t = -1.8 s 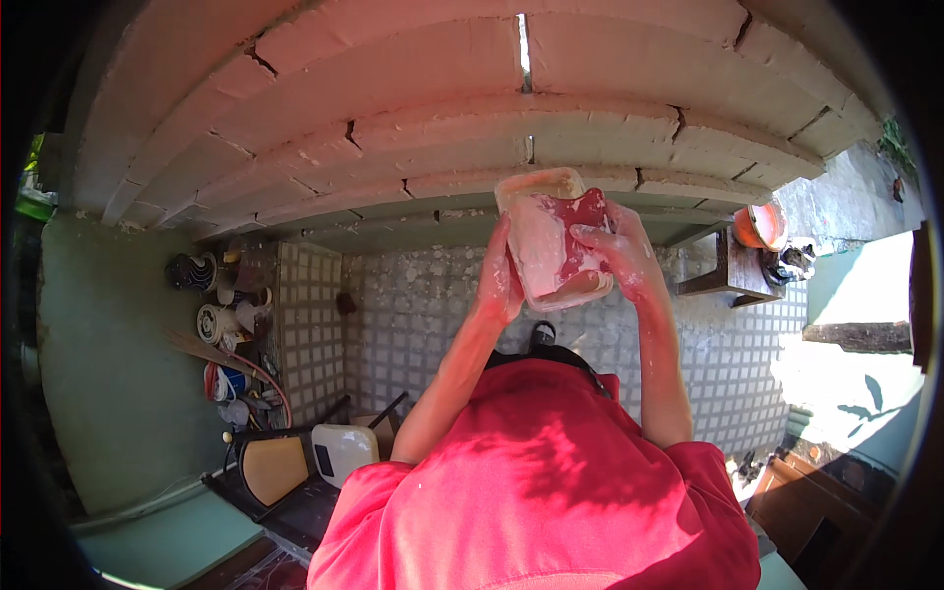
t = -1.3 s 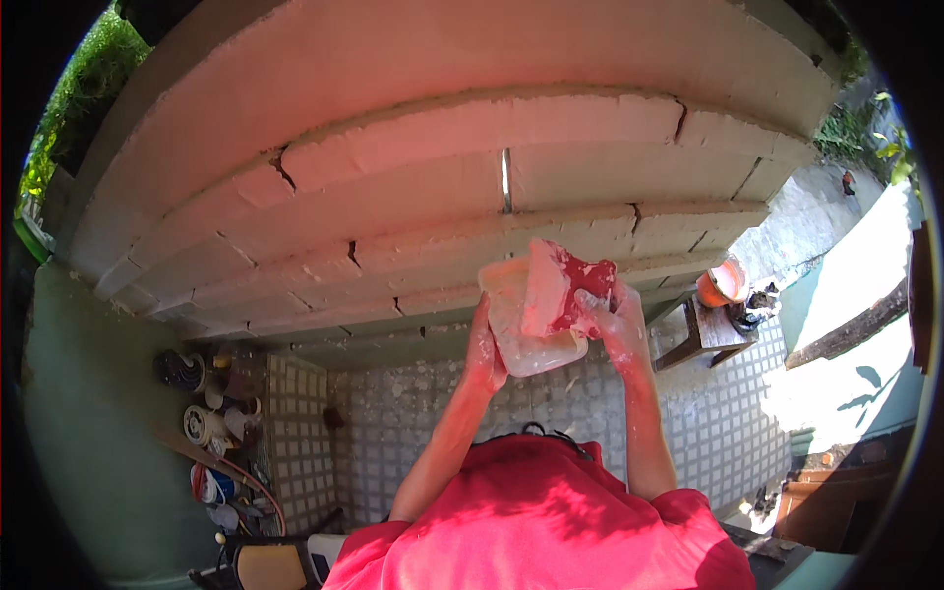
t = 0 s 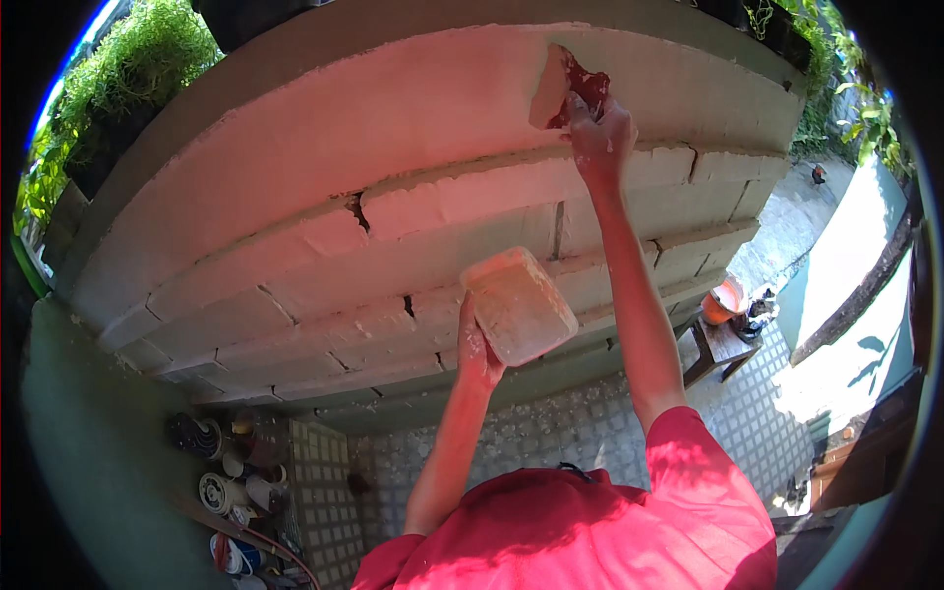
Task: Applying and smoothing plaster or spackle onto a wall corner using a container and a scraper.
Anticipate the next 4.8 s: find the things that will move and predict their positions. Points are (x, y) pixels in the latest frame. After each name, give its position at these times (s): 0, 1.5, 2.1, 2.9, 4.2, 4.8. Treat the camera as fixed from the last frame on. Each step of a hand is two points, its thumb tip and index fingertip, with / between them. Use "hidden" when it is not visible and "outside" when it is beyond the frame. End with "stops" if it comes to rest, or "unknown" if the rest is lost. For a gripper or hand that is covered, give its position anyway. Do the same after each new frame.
rectangular plastic plaster container: (519, 305) (427, 393) (425, 396) (423, 396) (403, 405) (408, 402)
red plaster scraper: (566, 88) (373, 129) (528, 101) (519, 106) (437, 130) (456, 74)
left hand: (464, 293)/(491, 284) (380, 387)/(405, 371) (378, 387)/(402, 372) (381, 388)/(402, 374) (355, 402)/(375, 383) (361, 398)/(382, 379)
right hand: (575, 103)/(571, 95) (391, 149)/(390, 130) (516, 130)/(542, 113) (523, 139)/(527, 137) (445, 157)/(443, 121) (451, 109)/(444, 84)

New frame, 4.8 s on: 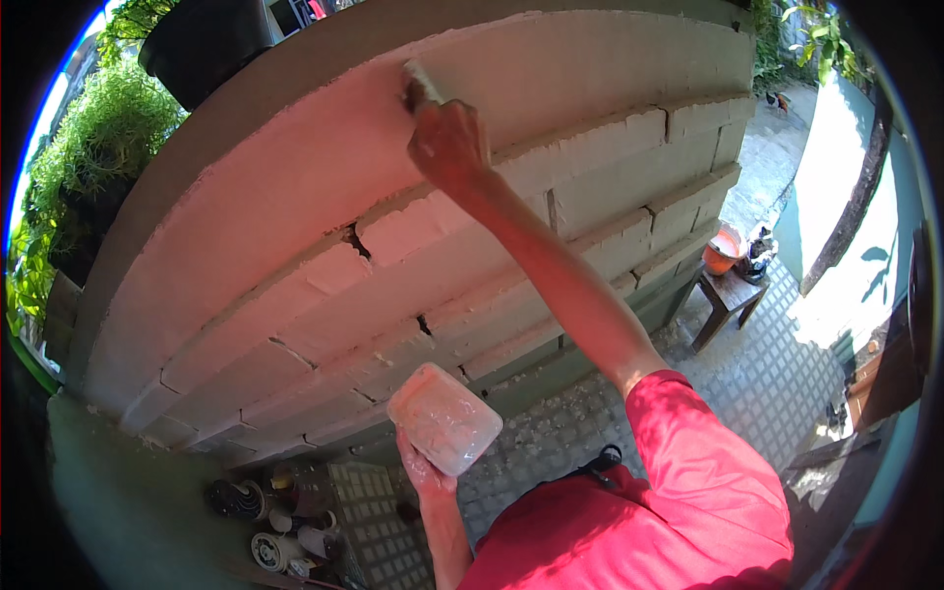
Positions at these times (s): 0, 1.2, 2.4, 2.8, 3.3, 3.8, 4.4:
rectangular plastic plaster container: (444, 419) (434, 423) (434, 432) (435, 445) (450, 412) (496, 412) (457, 418)
red plaster scraper: (419, 88) (353, 148) (352, 125) (423, 84) (443, 304) (510, 399) (453, 420)
left hand: (397, 426)/(413, 403) (386, 431)/(402, 408) (389, 441)/(405, 418) (387, 455)/(407, 431) (398, 428)/(421, 401) (452, 421)/(471, 396) (417, 418)/(442, 401)
right hand: (421, 123)/(409, 101) (371, 166)/(360, 151) (366, 157)/(349, 138) (413, 128)/(408, 113) (448, 316)/(448, 306) (516, 389)/(510, 380) (456, 412)/(449, 405)

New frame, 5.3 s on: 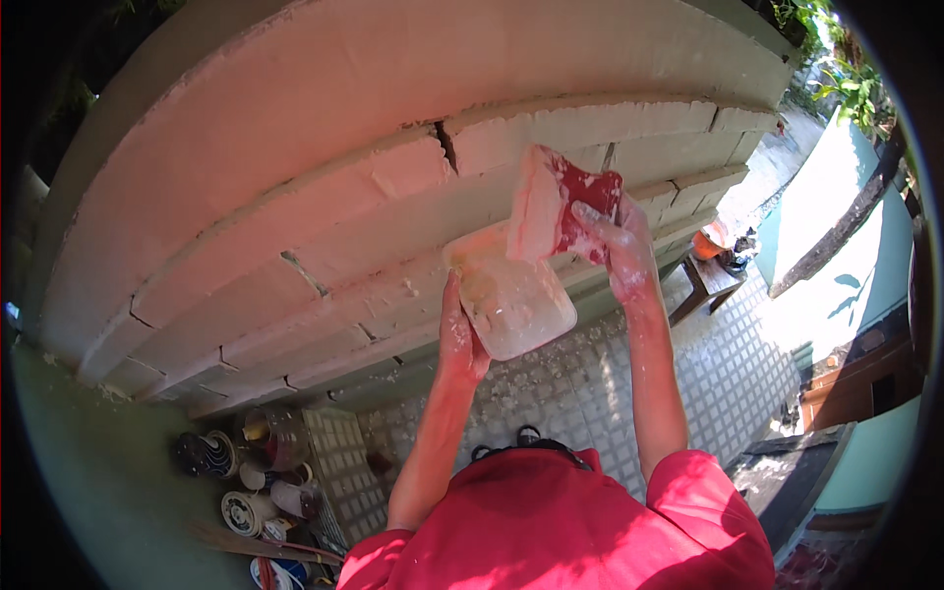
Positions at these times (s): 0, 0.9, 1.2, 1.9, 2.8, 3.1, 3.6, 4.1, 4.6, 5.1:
rectangular plastic plaster container: (509, 291) (491, 307) (485, 312) (480, 319) (470, 329) (469, 330) (477, 327) (467, 335) (455, 347) (457, 347)
red plaster scraper: (562, 204) (523, 59) (526, 60) (564, 58) (550, 69) (625, 88) (587, 72) (622, 121) (556, 134) (616, 73)
left hand: (452, 272)/(480, 261) (441, 299)/(462, 285) (436, 302)/(454, 290) (431, 312)/(448, 297) (422, 323)/(439, 306) (420, 325)/(435, 308) (427, 324)/(442, 307) (417, 332)/(434, 314) (406, 345)/(421, 324) (407, 344)/(423, 324)
right hand: (578, 209)/(575, 197) (508, 96)/(523, 62) (531, 91)/(532, 65) (559, 88)/(562, 67) (547, 89)/(548, 87) (617, 82)/(601, 88) (572, 52)/(572, 68) (625, 126)/(617, 118) (564, 156)/(550, 130) (604, 87)/(596, 90)

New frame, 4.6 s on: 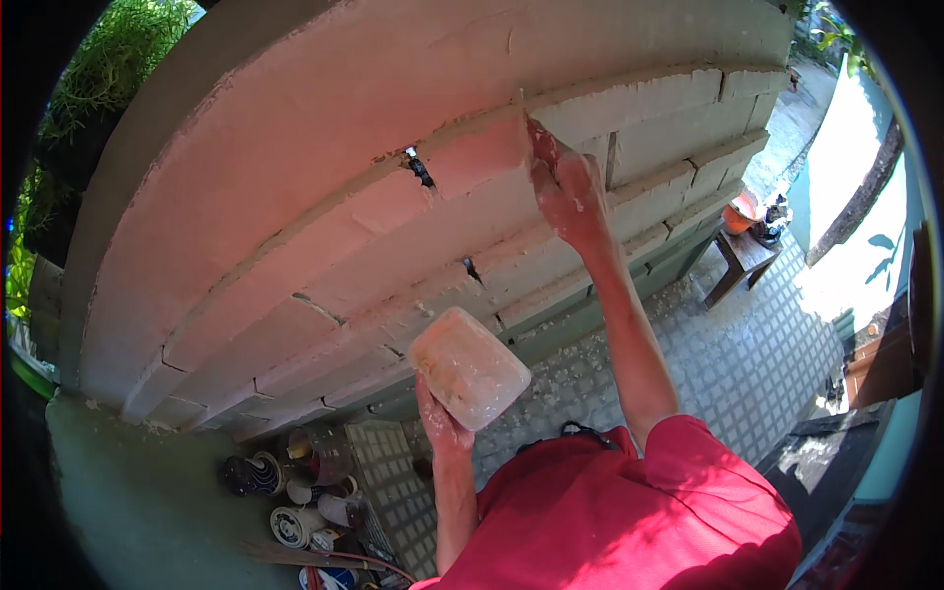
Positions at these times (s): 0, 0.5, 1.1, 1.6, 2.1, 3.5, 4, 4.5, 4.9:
rectangular plastic plaster container: (469, 369) (471, 368) (467, 363) (461, 373) (453, 388) (418, 413) (409, 414) (409, 407) (416, 414)
red plaster scraper: (537, 139) (590, 56) (532, 34) (387, 72) (325, 81) (479, 27) (445, 58) (344, 102) (412, 22)
left hand: (419, 372)/(434, 348) (420, 370)/(436, 348) (412, 372)/(428, 349) (411, 381)/(429, 358) (403, 398)/(421, 372) (369, 420)/(388, 393) (360, 423)/(377, 396) (361, 415)/(378, 389) (368, 421)/(385, 395)
right hand: (548, 162)/(530, 135) (580, 76)/(572, 80) (523, 71)/(510, 39) (415, 100)/(409, 66) (346, 120)/(333, 81) (483, 52)/(471, 23) (453, 82)/(447, 55) (364, 136)/(342, 106) (406, 73)/(413, 23)

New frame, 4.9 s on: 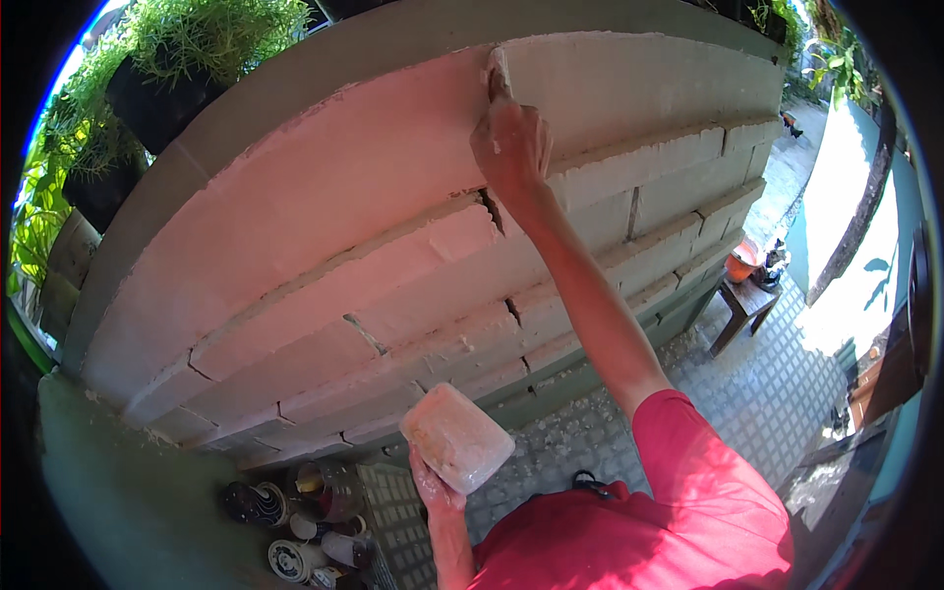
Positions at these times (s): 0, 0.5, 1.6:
rectangular plastic plaster container: (457, 438) (440, 448) (431, 455)
red plaster scraper: (497, 78) (346, 162) (355, 148)
left hand: (409, 443)/(426, 419) (392, 456)/(409, 432) (384, 464)/(399, 439)
right hand: (488, 121)/(497, 80) (373, 184)/(358, 149) (373, 187)/(363, 174)

